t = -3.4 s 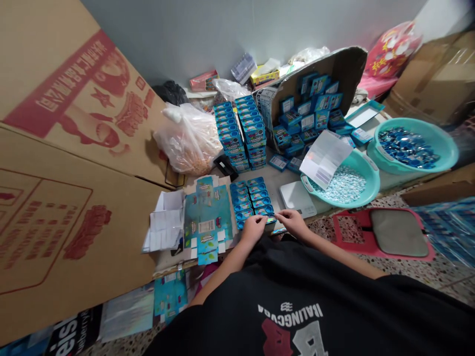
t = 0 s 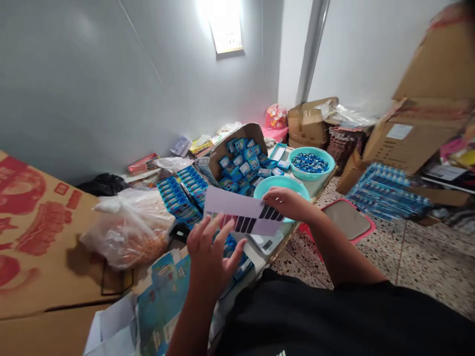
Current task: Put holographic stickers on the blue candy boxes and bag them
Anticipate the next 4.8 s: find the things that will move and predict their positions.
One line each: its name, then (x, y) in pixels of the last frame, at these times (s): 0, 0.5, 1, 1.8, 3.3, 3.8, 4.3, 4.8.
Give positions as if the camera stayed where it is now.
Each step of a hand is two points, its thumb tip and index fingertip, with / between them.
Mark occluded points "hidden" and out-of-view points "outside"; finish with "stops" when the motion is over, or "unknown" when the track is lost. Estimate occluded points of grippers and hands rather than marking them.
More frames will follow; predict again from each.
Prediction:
white sheet of holographic stickers: (243, 212) (242, 245) (262, 221) (250, 234) (247, 226) (246, 225) (232, 212) (247, 205)
small holographic sticker: hidden hidden hidden hidden (234, 216) (233, 214) (234, 230) (233, 248)
left hand: (239, 240)/(232, 226) (236, 229)/(234, 222) (252, 216)/(252, 206) (238, 224)/(238, 221) (241, 226)/(240, 214) (238, 225)/(238, 218) (230, 233)/(229, 234) (229, 247)/(226, 257)
right hand: (263, 202)/(260, 206) (256, 221)/(251, 218) (258, 203)/(256, 205) (242, 210)/(235, 215) (239, 212)/(236, 217) (239, 209)/(237, 214) (247, 179)/(243, 180) unknown

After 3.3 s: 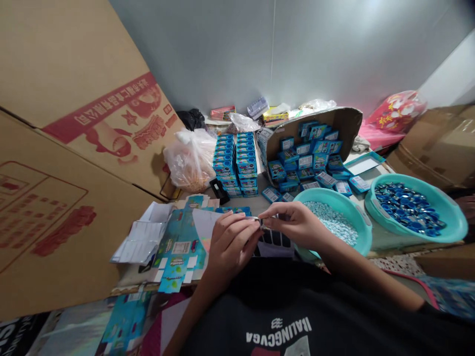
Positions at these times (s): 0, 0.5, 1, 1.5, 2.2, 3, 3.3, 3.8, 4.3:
white sheet of holographic stickers: (263, 237) (263, 234) (259, 208) (279, 209) (301, 210) stops
small holographic sticker: (255, 220) (255, 218) (244, 237) (242, 235) (247, 239) (246, 236) (249, 236) (246, 231) (245, 231)
left hand: (256, 234)/(261, 225) (255, 230)/(258, 227) (240, 235)/(236, 239) (239, 233)/(232, 237) (245, 234)/(242, 239) (246, 236)/(242, 240) (245, 235)/(238, 237) (243, 229)/(237, 233) (243, 228)/(236, 232)
right hand: (262, 222)/(257, 222) (264, 220)/(259, 221) (298, 189)/(293, 185) unknown

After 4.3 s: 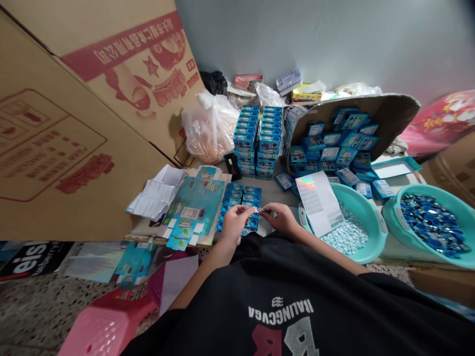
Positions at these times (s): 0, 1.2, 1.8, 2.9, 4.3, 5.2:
white sheet of holographic stickers: (319, 203) (319, 203) (319, 203) (319, 203) (269, 188) (264, 221)
small holographic sticker: (258, 211) (261, 215) (256, 221) (255, 224) hidden hidden
left hand: (257, 207)/(248, 210) (256, 212)/(251, 215) (251, 218)/(248, 224) (248, 221)/(243, 222) (260, 194)/(258, 185) (256, 202)/(266, 188)
right hand: (259, 213)/(261, 216) (264, 212)/(266, 213) (260, 222)/(267, 221) (256, 226)/(266, 226) (284, 178)/(281, 176) (263, 202)/(258, 204)

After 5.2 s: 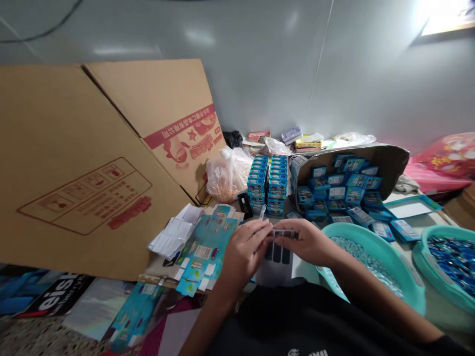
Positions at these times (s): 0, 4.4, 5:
white sheet of holographic stickers: (275, 255) (238, 278) (257, 263)
left hand: (268, 239)/(275, 227) (248, 278)/(247, 269) (252, 264)/(252, 258)
right hand: (273, 239)/(269, 241) (241, 275)/(236, 277) (259, 259)/(247, 260)

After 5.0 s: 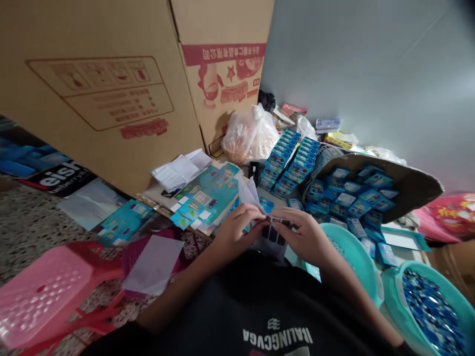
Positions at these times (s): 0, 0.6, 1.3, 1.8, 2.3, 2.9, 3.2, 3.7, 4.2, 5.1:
white sheet of holographic stickers: (267, 225) (272, 221) (271, 216) (281, 212) (322, 238) (322, 238) (322, 238) (322, 238) (322, 238) (312, 233)
small holographic sticker: hidden hidden hidden (285, 217) (260, 217) (265, 224) (262, 223) (262, 223) (260, 223) hidden
left hand: (264, 224)/(267, 219) (268, 220)/(274, 214) (272, 220)/(278, 213) (268, 224)/(271, 224) (260, 215)/(257, 212) (263, 218)/(260, 219) (261, 218)/(257, 218) (259, 219)/(257, 218) (256, 217)/(256, 216) (273, 231)/(273, 231)
right hand: (274, 222)/(261, 218) (278, 216)/(267, 212) (281, 215)/(274, 208) (314, 202)/(316, 194) (349, 259)/(372, 258) (270, 223)/(268, 223) (266, 224)/(267, 222) (265, 226)/(267, 224) (267, 231)/(266, 226) (323, 251)/(324, 254)

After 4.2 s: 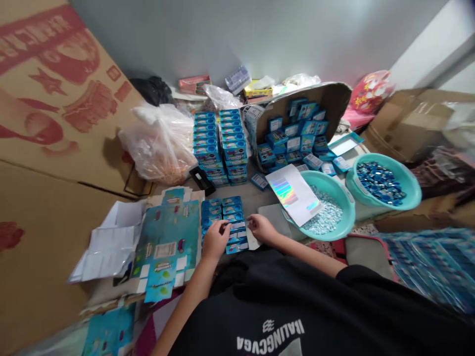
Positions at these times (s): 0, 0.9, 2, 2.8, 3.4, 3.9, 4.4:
white sheet of holographic stickers: (294, 194) (286, 195) (266, 242) (271, 236) (268, 229) stops
left hand: (230, 225)/(230, 223) (251, 229)/(252, 227) (249, 228)/(259, 212) (260, 221)/(258, 220) (251, 222)/(262, 209) (253, 223)/(263, 213) (255, 223)/(263, 215)
right hand: (250, 226)/(246, 222) (301, 204)/(304, 204) (261, 224)/(258, 230) (268, 214)/(262, 205) (268, 211)/(262, 206) stops

